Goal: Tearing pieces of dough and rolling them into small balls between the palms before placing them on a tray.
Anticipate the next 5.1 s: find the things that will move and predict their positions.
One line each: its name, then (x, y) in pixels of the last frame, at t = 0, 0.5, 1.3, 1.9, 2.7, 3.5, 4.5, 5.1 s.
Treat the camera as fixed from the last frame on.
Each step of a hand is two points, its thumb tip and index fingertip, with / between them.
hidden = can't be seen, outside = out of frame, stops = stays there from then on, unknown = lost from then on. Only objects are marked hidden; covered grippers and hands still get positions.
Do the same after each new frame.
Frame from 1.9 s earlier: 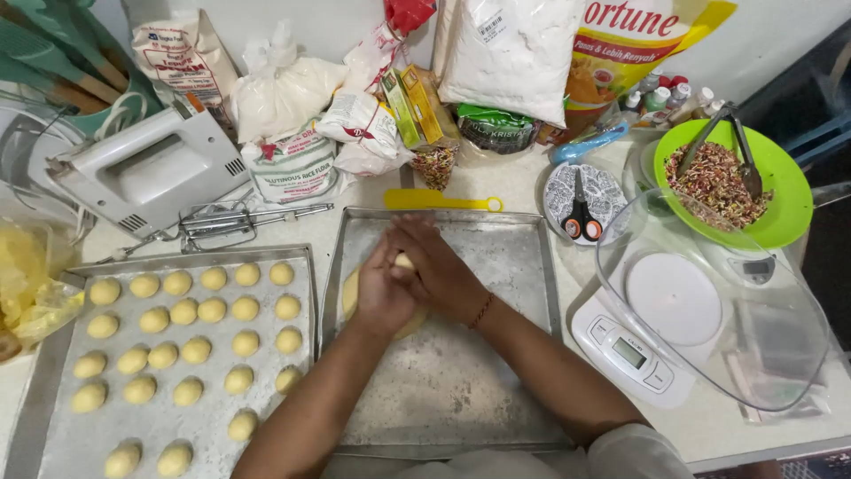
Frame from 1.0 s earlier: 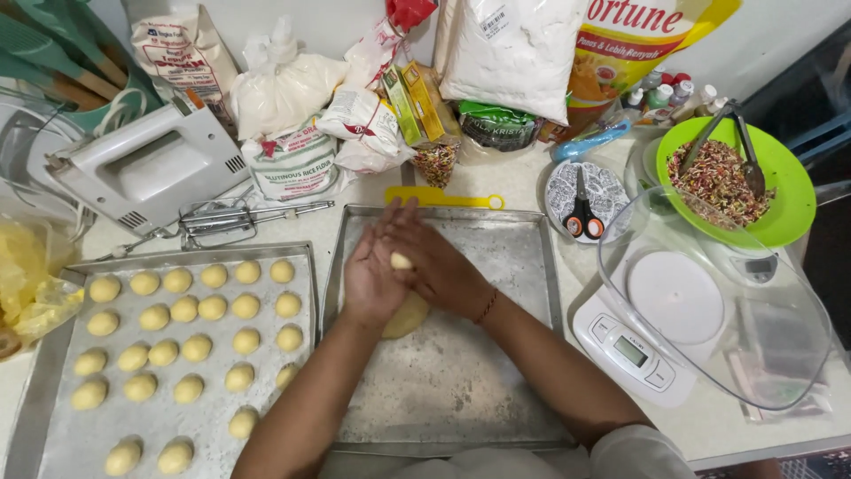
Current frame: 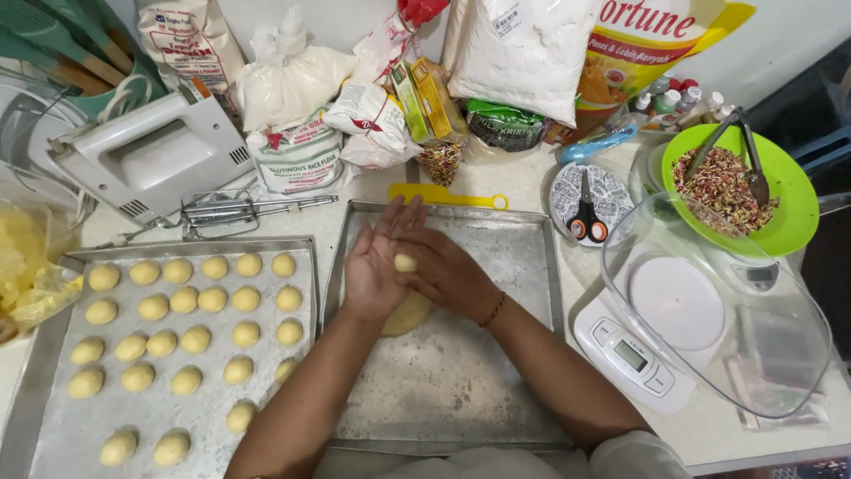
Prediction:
left hand: (364, 218)/(399, 193) (352, 217)/(395, 194) (355, 218)/(405, 198) (365, 217)/(414, 201) (359, 217)/(405, 197) (357, 219)/(427, 204) (340, 219)/(403, 197) (340, 217)/(395, 204)
right hand: (399, 279)/(393, 242) (396, 278)/(387, 236) (399, 281)/(383, 244) (405, 273)/(409, 218) (405, 270)/(409, 208) (375, 305)/(358, 275) (381, 291)/(360, 264) (393, 271)/(386, 239)

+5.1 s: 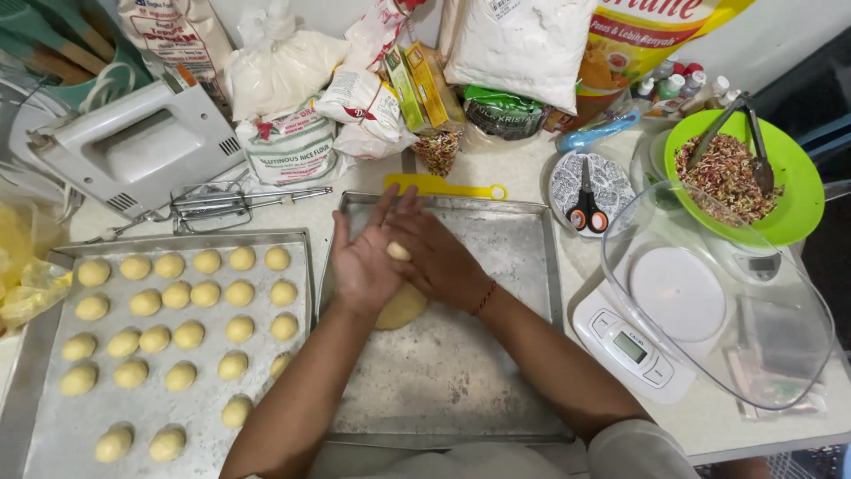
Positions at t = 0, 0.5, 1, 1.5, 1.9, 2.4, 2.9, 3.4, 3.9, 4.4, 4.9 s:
left hand: (335, 209)/(392, 195) (348, 206)/(401, 197) (344, 214)/(406, 193) (360, 219)/(407, 209) (346, 207)/(408, 204) (352, 218)/(413, 216) (351, 213)/(399, 218) (371, 217)/(431, 209) (367, 214)/(426, 213) (364, 219)/(427, 207) (365, 218)/(431, 205)

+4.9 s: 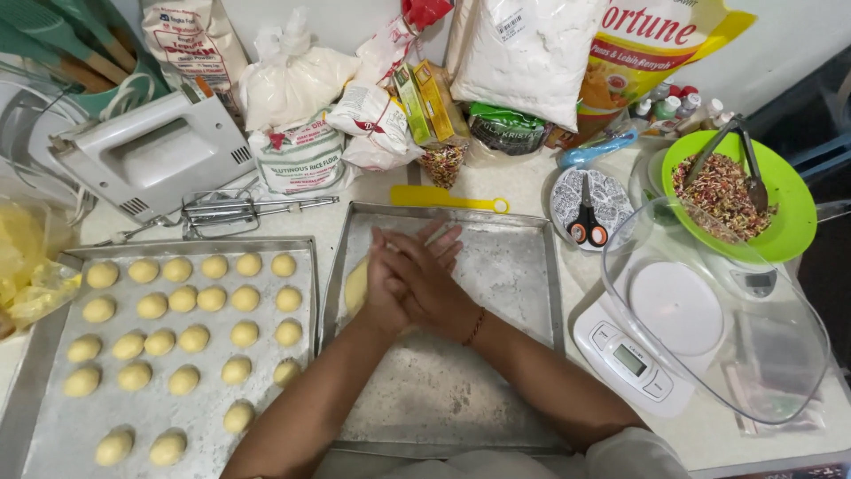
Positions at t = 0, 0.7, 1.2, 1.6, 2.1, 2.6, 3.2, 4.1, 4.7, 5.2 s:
small yellow dough ball: hidden (408, 275) (425, 248) (209, 299) (56, 467) (66, 459) stops
small yellow dough piece: hidden hidden hidden hidden hidden hidden (431, 293) (653, 243) (641, 305) (653, 303)
left hand: (370, 225)/(435, 214) (351, 218)/(407, 208) (415, 229)/(424, 234) (225, 301)/(219, 270) (74, 464)/(41, 427) (294, 352)/(271, 298) (432, 303)/(436, 259) (427, 309)/(444, 248) (431, 317)/(440, 244) (408, 288)/(440, 247)
right hand: (389, 280)/(376, 243) (407, 280)/(390, 256) (413, 259)/(415, 210) (424, 307)/(423, 268) (430, 310)/(431, 285) (438, 296)/(426, 273) (444, 293)/(418, 279) (661, 262)/(671, 235) (679, 292)/(678, 280) (650, 307)/(658, 305)

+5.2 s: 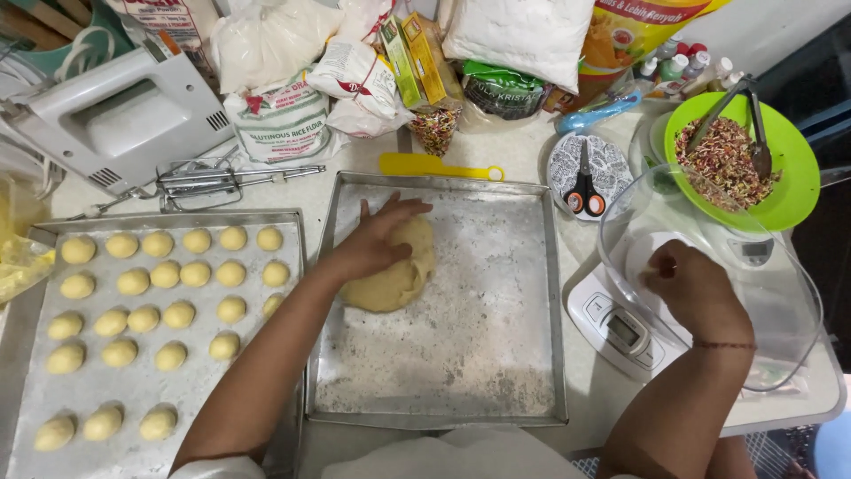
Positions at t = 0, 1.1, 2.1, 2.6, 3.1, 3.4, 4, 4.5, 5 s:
small yellow dough piece: (650, 273) (470, 241) (405, 242) (414, 231) (400, 225) (406, 226) (399, 236) (401, 249) (409, 230)
left hand: (401, 259)/(433, 217) (421, 248)/(424, 242) (397, 221)/(412, 222) (416, 233)/(411, 202) (401, 223)/(409, 208) (406, 227)/(409, 211) (385, 215)/(415, 220) (391, 220)/(380, 190) (401, 217)/(420, 223)
right hand: (647, 277)/(655, 275) (462, 232)/(461, 223) (404, 253)/(411, 253) (431, 228)/(425, 214) (427, 251)/(421, 240) (456, 224)/(450, 220) (405, 249)/(406, 240) (404, 254)/(402, 232) (399, 252)/(412, 210)

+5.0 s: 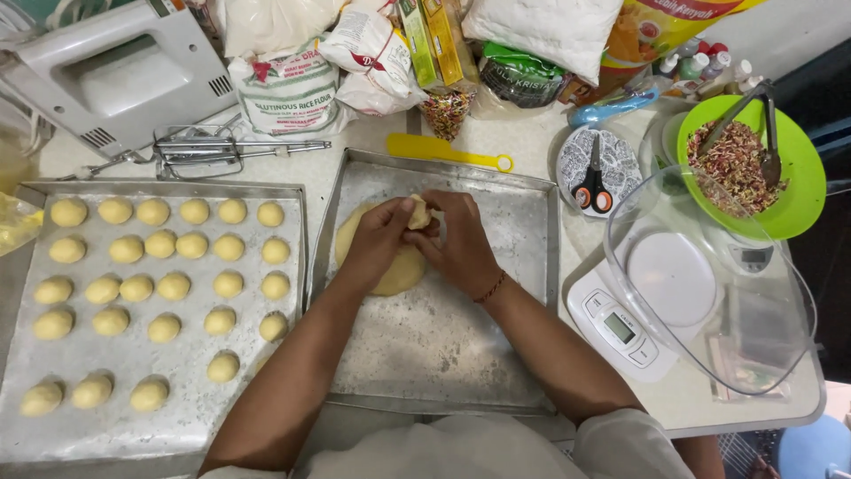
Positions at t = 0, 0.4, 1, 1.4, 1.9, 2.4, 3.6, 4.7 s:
small yellow dough piece: (418, 213) (412, 225) (419, 209) (412, 226) (422, 225) (416, 218) (417, 225) (410, 229)
left hand: (411, 199)/(430, 207) (408, 202)/(428, 209) (409, 200)/(429, 199) (408, 200)/(425, 210) (425, 218)/(425, 188) (406, 199)/(426, 206) (418, 215)/(431, 199) (423, 232)/(414, 187)
right hand: (406, 235)/(422, 193) (405, 235)/(412, 229) (422, 222)/(439, 179) (415, 222)/(413, 221) (419, 236)/(420, 216) (422, 217)/(416, 207) (413, 233)/(423, 215) (408, 246)/(418, 203)

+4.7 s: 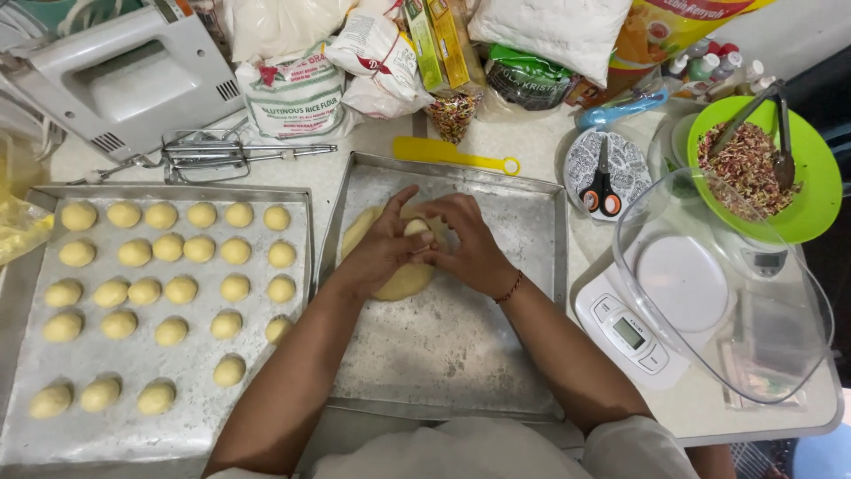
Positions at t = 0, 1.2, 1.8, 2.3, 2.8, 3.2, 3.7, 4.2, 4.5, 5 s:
small yellow dough piece: (416, 233) (434, 232) (429, 228) (424, 219) (432, 219) (433, 219) (432, 217) (432, 216) (431, 219) (427, 222)
left hand: (429, 236)/(421, 190) (431, 216)/(445, 200) (428, 220)/(442, 226) (411, 202)/(436, 197) (421, 211)/(435, 204) (426, 213)/(436, 201) (427, 214)/(434, 203) (428, 214)/(435, 200) (426, 214)/(433, 199) (433, 221)/(436, 202)
right hand: (414, 250)/(424, 207) (440, 224)/(437, 221) (426, 234)/(428, 218) (452, 205)/(451, 183) (445, 213)/(443, 203) (448, 213)/(446, 207) (449, 212)/(443, 199) (454, 207)/(447, 196) (444, 217)/(438, 205) (446, 216)/(438, 204)

